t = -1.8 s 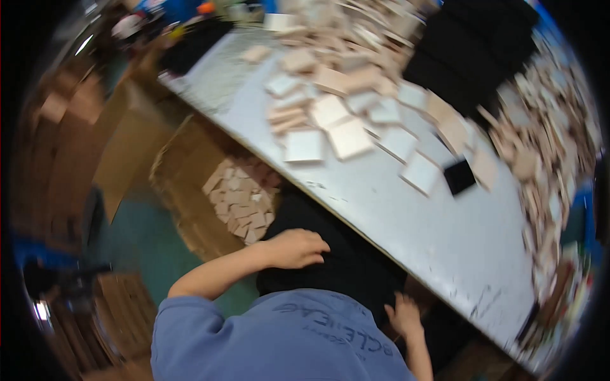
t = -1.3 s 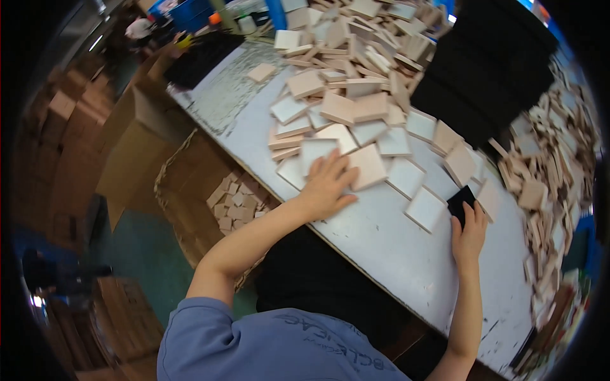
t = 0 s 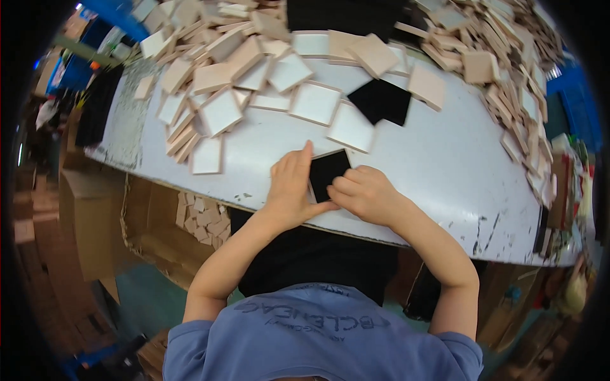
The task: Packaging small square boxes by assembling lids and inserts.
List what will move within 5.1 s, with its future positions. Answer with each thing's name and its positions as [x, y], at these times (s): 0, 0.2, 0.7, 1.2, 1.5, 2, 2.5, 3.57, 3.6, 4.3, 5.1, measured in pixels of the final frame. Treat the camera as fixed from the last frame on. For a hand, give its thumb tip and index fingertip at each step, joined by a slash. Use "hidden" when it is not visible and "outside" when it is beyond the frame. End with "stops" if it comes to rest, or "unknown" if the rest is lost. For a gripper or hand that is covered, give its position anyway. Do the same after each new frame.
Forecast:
pink box base: [329, 174] [322, 176] [326, 184] [308, 199] [302, 199] [316, 187] [314, 189] [306, 211] [304, 211] hidden hidden
black square insert: [329, 172] [322, 176] [324, 183] [308, 199] [303, 198] [314, 187] [313, 188] hidden hidden hidden hidden
pink box lid: hidden hidden hidden hidden hidden hidden [423, 115] [302, 190] [300, 188] [286, 201] [286, 201]
pink box base: [207, 154] [207, 154] [207, 154] [207, 154] [207, 154] [207, 154] [207, 154] [207, 154] [207, 154] [207, 154] [331, 194]
black square insert: hidden hidden hidden hidden hidden hidden hidden hidden hidden [374, 99] [388, 106]
left hand: [328, 205]/[309, 144] [321, 204]/[316, 155] [308, 211]/[328, 193] [302, 221]/[303, 194] [298, 221]/[299, 192] [309, 216]/[323, 199] [311, 218]/[309, 185] [310, 215]/[297, 171] [311, 215]/[300, 170] [275, 179]/[239, 147] [333, 218]/[321, 194]
right hand: [342, 202]/[335, 193] [339, 217]/[341, 185] [485, 242]/[511, 236] [541, 160]/[548, 167] [530, 121]/[533, 121] [484, 106]/[493, 103] [412, 134]/[416, 123] [325, 212]/[320, 164] [323, 215]/[315, 169] [369, 159]/[363, 120] [406, 130]/[403, 117]

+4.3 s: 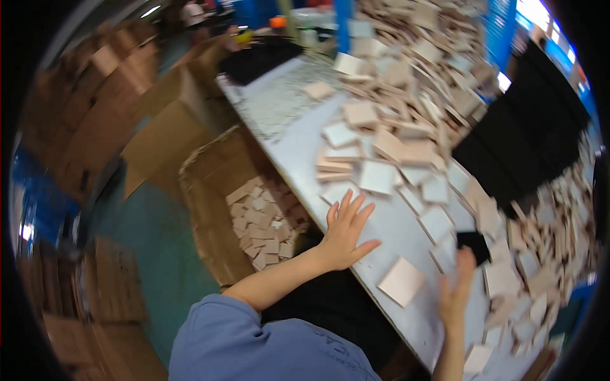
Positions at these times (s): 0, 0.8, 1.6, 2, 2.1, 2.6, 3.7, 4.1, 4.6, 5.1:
pink box base: [337, 192] [407, 288] [410, 282] [409, 281] [409, 280] [408, 279] hidden hidden hidden hidden
black square insert: [471, 246] [477, 256] [408, 281] [407, 280] [408, 280] [406, 278] hidden hidden hidden hidden
pink box lid: [501, 279] hidden [496, 271] [449, 275] [451, 274] [454, 274] [397, 276] hidden hidden hidden
pink box base: [377, 177] [377, 177] [377, 177] [377, 177] [377, 177] [377, 177] [386, 198] [415, 280] stops
black square insert: hidden hidden [482, 250] [482, 250] [482, 250] [482, 250] [475, 244] [495, 241] [427, 282] [418, 282]
pink box lid: hidden hidden hidden hidden hidden hidden hidden hidden [506, 305] [488, 290]
left hand: [375, 250]/[371, 209] [387, 303]/[394, 283] [382, 297]/[412, 273] [383, 296]/[404, 286] [384, 296]/[407, 284] [383, 297]/[410, 271] [370, 218]/[390, 186] [387, 303]/[415, 272] [384, 300]/[414, 260] [385, 299]/[417, 276]
right hand: [440, 281]/[456, 254] [472, 277]/[477, 268] [483, 281]/[509, 261] [436, 297]/[465, 259] [434, 294]/[466, 261] [450, 293]/[462, 253] [476, 265]/[477, 249] [484, 261]/[488, 256] [404, 302]/[415, 287] [464, 299]/[497, 289]

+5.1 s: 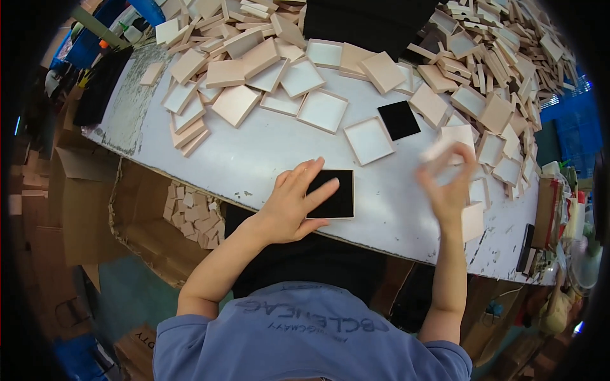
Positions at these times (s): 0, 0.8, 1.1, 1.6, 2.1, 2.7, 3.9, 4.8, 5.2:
pink box lid: [438, 155] [332, 194] [332, 194] hidden hidden hidden hidden hidden hidden
pink box base: [322, 110] [322, 110] [323, 116] [335, 199] [334, 195] [327, 210] hidden hidden hidden
black square insert: [398, 120] [398, 120] [397, 120] [346, 168] [335, 195] hidden hidden hidden hidden
pink box lid: [459, 139] [459, 139] [459, 139] [459, 139] [449, 139] [339, 187] [338, 198] stops
pink box base: hidden hidden hidden hidden hidden hidden [190, 115] [343, 191] [343, 191]
left hand: [323, 223]/[336, 182] [313, 176]/[312, 136] [310, 135]/[306, 125] [326, 221]/[315, 206] [326, 227]/[339, 192] [334, 223]/[321, 162] [199, 137]/[195, 137] [348, 43]/outside [373, 5]/outside
right hand: [416, 176]/[450, 149] [383, 167]/[384, 139] [411, 139]/[408, 127] [364, 198]/[361, 188] [424, 151]/[447, 124] [341, 219]/[330, 175] [410, 117]/[420, 98] outside outside

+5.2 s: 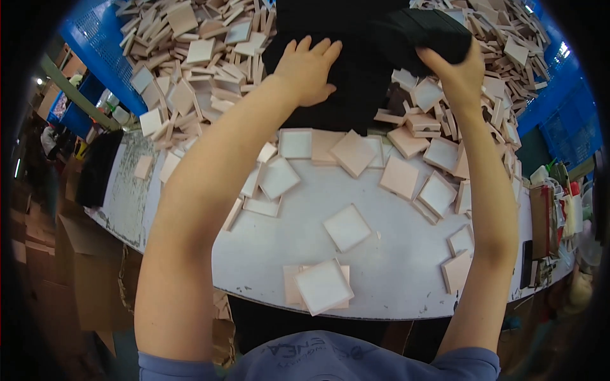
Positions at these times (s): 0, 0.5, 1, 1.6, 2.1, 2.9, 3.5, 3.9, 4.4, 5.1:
pink box lid: [329, 275] [329, 275] [329, 275] [329, 275] [329, 275] [332, 270] [334, 267] [235, 312] hidden hidden
pink box base: [347, 228] [351, 224] [298, 211] [336, 284] [261, 227] [261, 227] [261, 227] [261, 227] [261, 227] [330, 276]
stack of black inserts: [434, 36] [377, 183] [354, 182] [356, 190] stops
black square insert: hidden hidden hidden hidden hidden [422, 222] [422, 222] [422, 222] [422, 222] [352, 255]
left hand: [331, 83]/[340, 41] [328, 238]/[350, 202] [299, 250]/[297, 215] [325, 312]/[329, 289] [353, 321]/[351, 276] [319, 305]/[323, 268] [310, 308]/[305, 281] [243, 332]/[205, 325] [221, 288]/[198, 273] [326, 294]/[315, 256]
right hand: [419, 56]/[444, 37] [384, 203]/[391, 166] [360, 203]/[355, 171] [373, 181]/[371, 171] [380, 208]/[378, 202] [367, 284]/[378, 252] [336, 279]/[328, 260] [226, 330]/[213, 303] [365, 258]/[365, 237] [371, 272]/[364, 266]

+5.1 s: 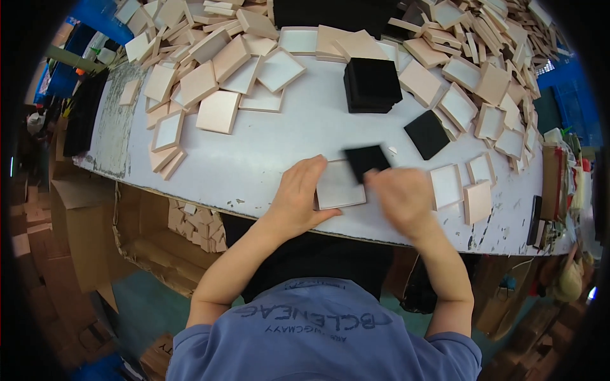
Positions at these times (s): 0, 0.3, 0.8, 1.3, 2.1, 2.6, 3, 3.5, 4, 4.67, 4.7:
pink box base: [445, 186] [445, 186] [445, 186] [445, 186] [445, 186] [445, 186] [445, 186] [450, 185] [411, 173] stops
pink box base: [340, 185] [340, 186] [339, 186] [327, 187] hidden hidden hidden hidden hidden hidden hidden
black square insert: [367, 162] [338, 183] [340, 186] [328, 186] hidden hidden hidden hidden hidden hidden hidden
pink box lid: [457, 106] [457, 106] [454, 105] [375, 164] [336, 188] [331, 200] [331, 200] hidden hidden hidden hidden
pink box base: [218, 111] [218, 111] [218, 111] [218, 111] [218, 111] [221, 112] [352, 187] [340, 189] [339, 186] [341, 210] [342, 211]
black square insert: hidden hidden hidden hidden hidden [371, 76] [362, 157] [341, 188] [339, 184] [341, 209] [342, 209]
pink box lid: hidden hidden hidden [451, 116] [451, 116] [451, 116] [451, 116] [451, 116] [451, 116] [341, 180] [340, 181]
left hand: [333, 212]/[322, 161] [334, 212]/[328, 157] [338, 213]/[336, 172] [320, 212]/[318, 173] [300, 170]/[286, 125] [235, 122]/[215, 92] [340, 209]/[338, 163] [329, 214]/[332, 169] [330, 213]/[347, 187] [332, 216]/[315, 156] [332, 217]/[316, 153]
right hand: [388, 184]/[381, 175] [344, 213]/[337, 205] [449, 132]/[451, 133] [371, 189]/[384, 144] [344, 201]/[343, 161] [377, 95]/[378, 88] [384, 176]/[382, 169] [417, 191]/[431, 185] [447, 139]/[453, 137] [356, 157]/[358, 155] [351, 163]/[354, 160]

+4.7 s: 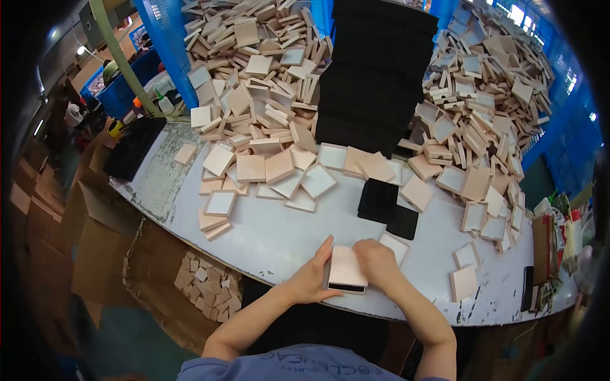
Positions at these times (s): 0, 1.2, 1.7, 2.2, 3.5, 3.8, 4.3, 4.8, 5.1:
pink box base: hidden [339, 247] [343, 275] [354, 271] hidden hidden hidden hidden hidden
black square insert: hidden [377, 194] [354, 263] [354, 271] hidden hidden hidden hidden hidden
pink box lid: [416, 193] [416, 193] [416, 193] [415, 186] [346, 271] [346, 271] hidden hidden hidden
pink box base: [317, 181] [317, 181] [317, 181] [317, 181] [317, 181] [317, 180] [353, 274] stops
black square insert: hidden hidden hidden hidden hidden [374, 193] [375, 192] [353, 270] [349, 271]
left hand: [339, 294]/[332, 243] [326, 269]/[320, 264] [342, 295]/[335, 257] [343, 293]/[351, 265] [332, 260]/[336, 226] [315, 198]/[313, 187] [342, 294]/[337, 286] [344, 295]/[342, 245] [338, 298]/[354, 269]
right hand: [357, 253]/[360, 251] [378, 209]/[380, 209] [363, 284]/[364, 279] [415, 194]/[424, 185] [372, 270]/[374, 241] [375, 209]/[378, 196] [381, 201]/[383, 199] [359, 294]/[358, 288] [391, 282]/[398, 271]

